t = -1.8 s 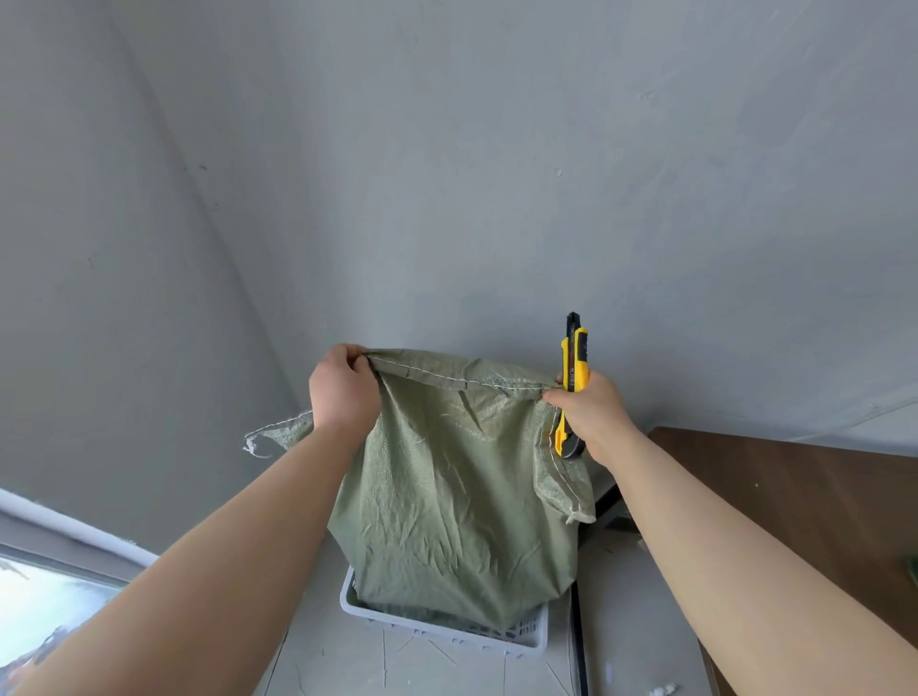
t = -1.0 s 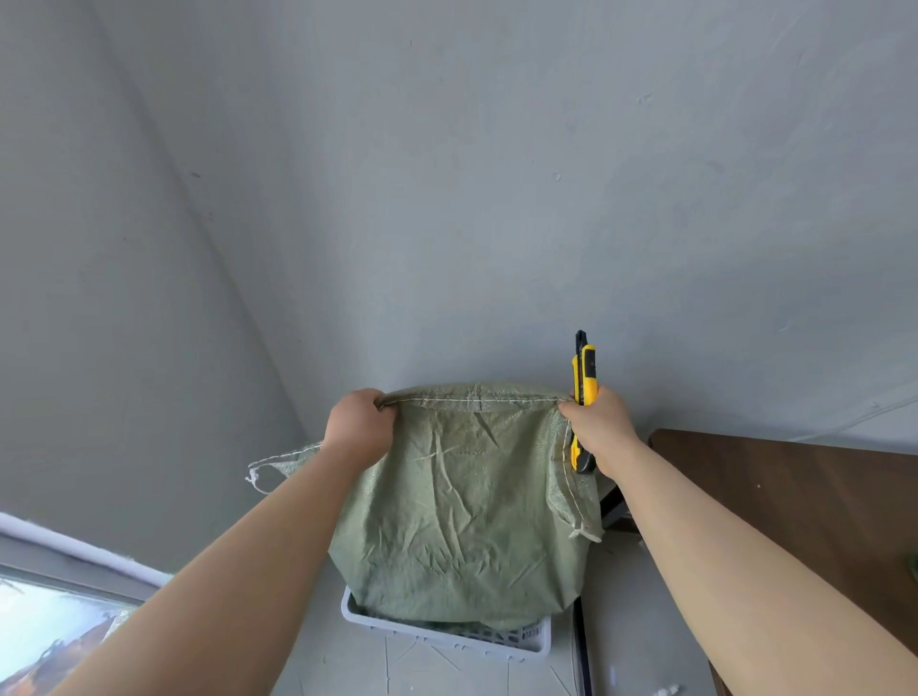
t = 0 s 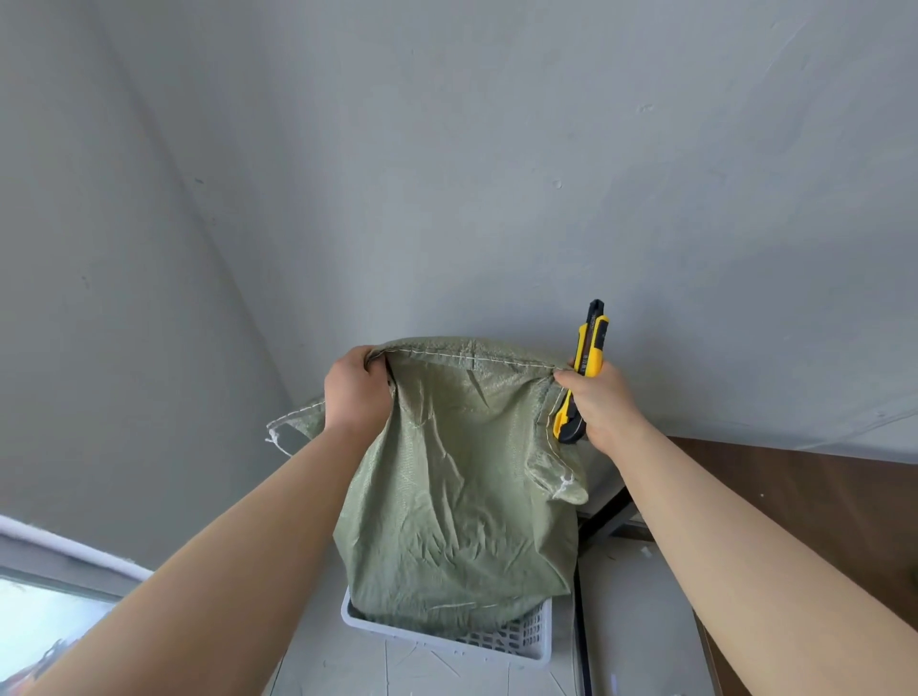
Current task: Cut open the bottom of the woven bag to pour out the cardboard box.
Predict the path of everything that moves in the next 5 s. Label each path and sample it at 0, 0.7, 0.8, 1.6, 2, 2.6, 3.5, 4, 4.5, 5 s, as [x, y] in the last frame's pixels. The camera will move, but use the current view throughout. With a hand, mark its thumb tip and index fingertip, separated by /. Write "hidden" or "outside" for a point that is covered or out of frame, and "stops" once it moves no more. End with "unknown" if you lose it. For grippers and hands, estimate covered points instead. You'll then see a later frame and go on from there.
green woven bag: [456, 481] [459, 503] [454, 515] [458, 498] [453, 497] [448, 495] [454, 494] [454, 477] [458, 454] [460, 434]
yellow and black utility knife: [584, 370] [595, 383] [595, 401] [602, 379] [601, 377] [607, 353] [628, 353] [641, 307] [658, 264] [687, 223]
left hand: [371, 363]/[390, 368] [357, 365]/[372, 378] [366, 374]/[377, 389] [364, 344]/[378, 357] [369, 347]/[383, 351] [363, 361]/[388, 352] [401, 361]/[403, 335] [401, 303]/[398, 288] [401, 257]/[393, 241] [390, 212]/[383, 194]
right hand: [554, 370]/[560, 364] [561, 387]/[570, 383] [563, 402]/[572, 397] [567, 379]/[578, 377] [567, 376]/[574, 368] [571, 355]/[580, 348] [593, 354]/[601, 353] [602, 307]/[614, 303] [615, 265]/[629, 263] [634, 222]/[649, 219]

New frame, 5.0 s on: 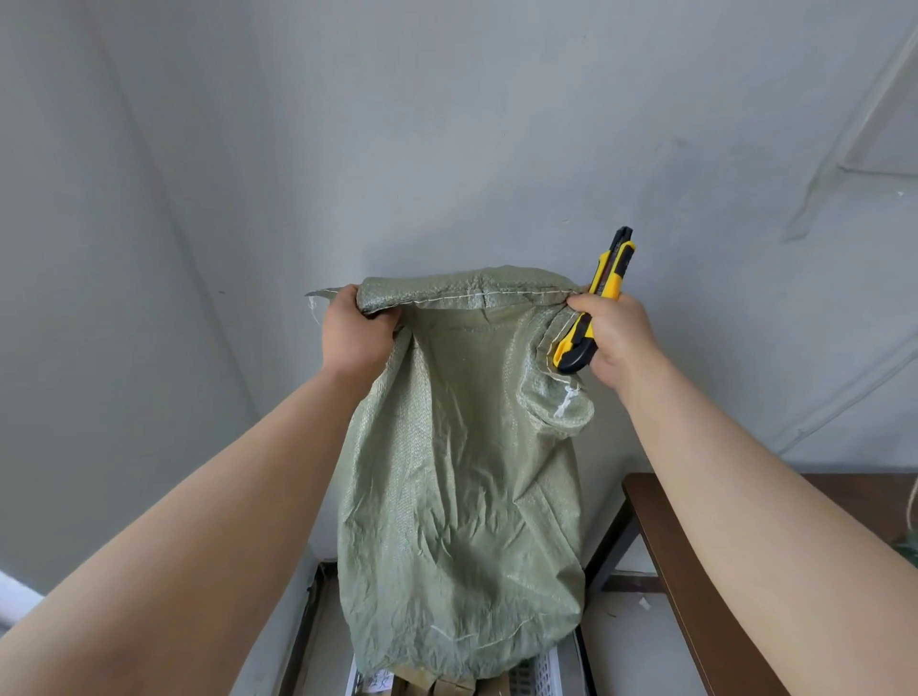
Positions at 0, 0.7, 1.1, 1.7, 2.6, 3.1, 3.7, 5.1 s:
green woven bag: [459, 471] [453, 487] [437, 492] [421, 473] [383, 512] [375, 517] [359, 569] hidden
yellow and black utility knife: [600, 300] [601, 311] [603, 312] [581, 289] [470, 346] [457, 405] [445, 408] hidden
left hand: [393, 308]/[388, 296] [383, 320]/[367, 299] [351, 334]/[342, 348] [346, 286]/[345, 311] [334, 388]/[345, 357] [293, 400]/[300, 377] [220, 497]/[220, 472] unknown
right hand: [566, 302]/[575, 299] [567, 311]/[578, 307] [572, 310]/[578, 308] [545, 276]/[555, 285] [434, 372]/[436, 351] [413, 421]/[435, 406] [403, 430]/[418, 410] unknown

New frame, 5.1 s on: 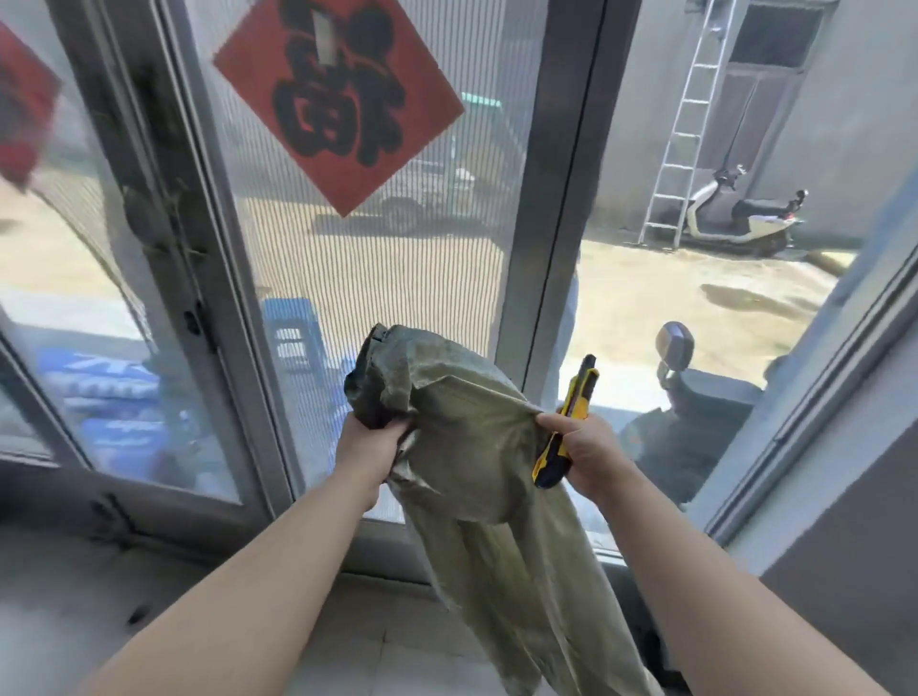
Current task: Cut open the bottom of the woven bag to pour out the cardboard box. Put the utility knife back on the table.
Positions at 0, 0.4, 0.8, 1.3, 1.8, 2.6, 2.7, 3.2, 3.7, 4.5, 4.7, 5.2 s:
green woven bag: [495, 502] [350, 523] [177, 623] outside outside outside outside outside outside hidden hidden hidden
yellow and black utility knife: [568, 420] [401, 412] [213, 466] outside outside outside outside outside outside [243, 547] [397, 611] outside
left hand: [416, 413]/[405, 406] [229, 463]/[219, 468] outside outside outside outside outside outside outside [149, 496]/[155, 504] [307, 524]/[310, 536] outside
right hand: [534, 422]/[542, 421] [373, 424]/[382, 421] [178, 494]/[185, 491] outside outside outside outside outside outside [241, 532]/[235, 537] [392, 589]/[388, 593] outside

